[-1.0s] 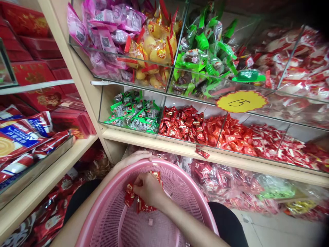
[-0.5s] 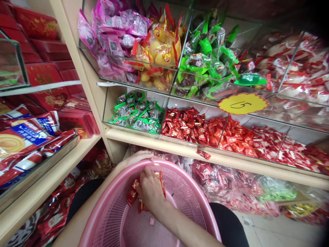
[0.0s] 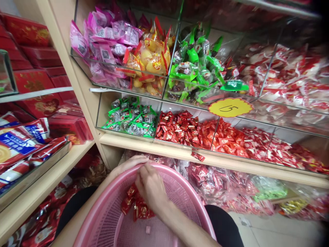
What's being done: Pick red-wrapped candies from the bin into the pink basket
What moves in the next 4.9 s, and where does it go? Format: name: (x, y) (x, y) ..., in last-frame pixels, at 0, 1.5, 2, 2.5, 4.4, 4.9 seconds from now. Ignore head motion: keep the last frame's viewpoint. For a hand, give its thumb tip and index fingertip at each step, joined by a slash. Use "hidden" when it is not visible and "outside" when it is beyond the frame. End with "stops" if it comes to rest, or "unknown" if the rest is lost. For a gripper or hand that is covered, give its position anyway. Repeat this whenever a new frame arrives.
red-wrapped candy: (136, 187) (132, 193) (132, 193) (132, 193) hidden hidden
red-wrapped candy: hidden hidden (143, 175) (134, 189) (129, 192) (129, 192)
red-wrapped candy: hidden hidden hidden hidden (178, 132) (150, 182)
right hand: (142, 177)/(137, 175) (182, 133)/(181, 138) (154, 170)/(151, 176) (137, 186)/(137, 188) (178, 133)/(176, 135) (152, 182)/(150, 188)

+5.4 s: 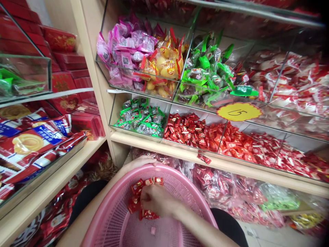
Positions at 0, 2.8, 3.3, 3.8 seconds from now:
red-wrapped candy: (141, 202) (134, 220) stops
red-wrapped candy: hidden (193, 140) (191, 138) (176, 153)
right hand: (146, 204)/(144, 206) (195, 140)/(195, 141) (196, 135)/(197, 138) (183, 151)/(185, 153)

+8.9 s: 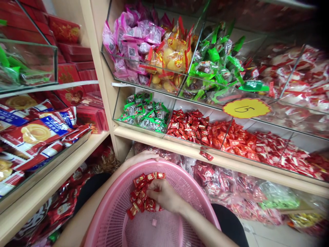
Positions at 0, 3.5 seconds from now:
right hand: (145, 192)/(150, 196) (163, 169)/(162, 173)

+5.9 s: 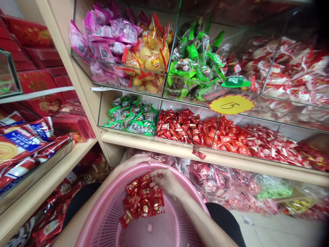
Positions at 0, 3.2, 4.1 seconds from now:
red-wrapped candy: hidden (168, 137) (154, 175)
right hand: (149, 177)/(148, 177) (170, 140)/(170, 138) (149, 175)/(150, 177)

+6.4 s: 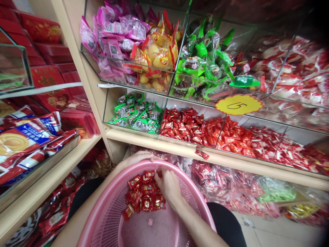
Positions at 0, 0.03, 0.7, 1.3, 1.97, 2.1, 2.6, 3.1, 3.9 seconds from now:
red-wrapped candy: (158, 174) (158, 174) (153, 179) (152, 184) (154, 180) (156, 178) hidden hidden hidden
right hand: (159, 174)/(158, 175) (159, 174)/(158, 175) (151, 171)/(151, 183) (156, 193)/(148, 178) (153, 179)/(153, 177) (153, 179)/(150, 178) (143, 182)/(142, 183) (141, 182)/(142, 183) (150, 189)/(152, 193)

